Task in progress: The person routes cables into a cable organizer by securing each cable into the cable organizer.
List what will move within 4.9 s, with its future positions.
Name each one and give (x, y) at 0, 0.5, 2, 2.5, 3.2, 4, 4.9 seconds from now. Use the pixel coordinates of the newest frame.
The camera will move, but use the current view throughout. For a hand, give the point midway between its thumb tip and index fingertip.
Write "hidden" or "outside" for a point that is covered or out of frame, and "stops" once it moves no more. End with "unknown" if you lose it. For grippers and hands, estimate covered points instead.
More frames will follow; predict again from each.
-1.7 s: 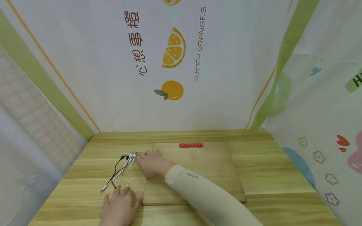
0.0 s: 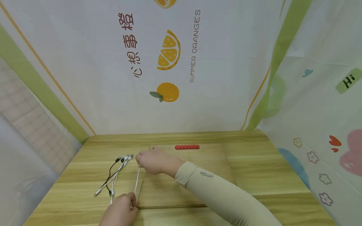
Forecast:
short white USB cable: (137, 180) (155, 174) (174, 166) (176, 159) (178, 154) stops
left hand: (132, 209) (154, 201) (175, 189) (176, 180) (177, 173) (182, 163) (182, 167)
right hand: (136, 168) (151, 162) (171, 157) (172, 149) (175, 144) (177, 141) (178, 143)

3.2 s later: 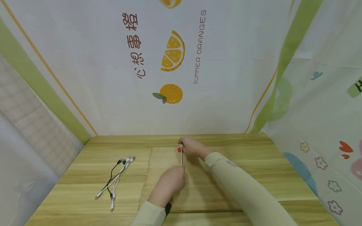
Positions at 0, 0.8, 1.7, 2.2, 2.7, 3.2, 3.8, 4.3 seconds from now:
short white USB cable: (182, 159) (184, 154) (183, 156) (181, 157) (181, 159) (180, 164) (186, 166) (186, 166)
short black USB cable: (114, 177) (114, 177) (114, 177) (114, 177) (114, 177) (114, 177) (114, 177) (122, 163)
left hand: (180, 176) (185, 166) (184, 170) (184, 172) (184, 172) (184, 174) (153, 172) (115, 172)
right hand: (177, 146) (180, 144) (181, 145) (181, 145) (181, 147) (176, 148) (163, 153) (159, 158)

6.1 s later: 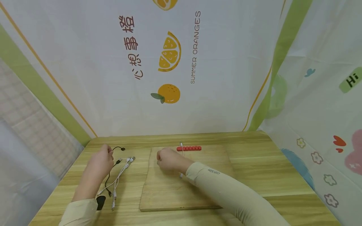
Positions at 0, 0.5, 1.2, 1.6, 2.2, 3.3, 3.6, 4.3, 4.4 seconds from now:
short black USB cable: (113, 149) (131, 150) (155, 159) (166, 161) (184, 157) stops
left hand: (108, 153) (125, 155) (150, 162) (161, 170) (180, 172) (182, 177) (184, 178) (187, 181) (188, 181)
right hand: (155, 162) (146, 158) (154, 149) (161, 148) (182, 142) (183, 145) stops

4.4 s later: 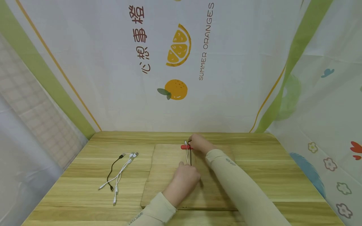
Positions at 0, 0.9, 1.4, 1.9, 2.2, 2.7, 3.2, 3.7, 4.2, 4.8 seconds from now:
short black USB cable: (191, 157) (191, 155) (192, 156) (193, 160) (194, 162) (194, 165) stops
short white USB cable: (117, 176) (117, 176) (117, 176) (117, 176) (117, 176) (124, 165) (131, 156) (130, 156) (130, 154) (146, 147)
left hand: (191, 180) (191, 178) (189, 179) (189, 180) (183, 174) (135, 162) (123, 164) (121, 167) (121, 164) (137, 163)
right hand: (186, 145) (187, 143) (186, 141) (187, 142) (186, 145) (182, 147) (165, 160) (157, 170) (149, 170) (142, 148)

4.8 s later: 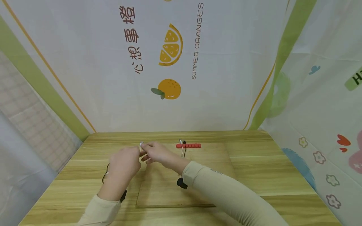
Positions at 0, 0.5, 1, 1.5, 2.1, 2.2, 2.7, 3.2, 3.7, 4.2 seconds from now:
short white USB cable: (140, 147) (152, 146) (163, 151) (174, 153) (184, 152) (186, 152) stops
left hand: (131, 163) (144, 156) (153, 160) (163, 169) (178, 173) (179, 173) (186, 173) stops
right hand: (137, 148) (147, 142) (160, 139) (171, 135) (177, 136) (178, 135) (184, 137) (185, 139) stops

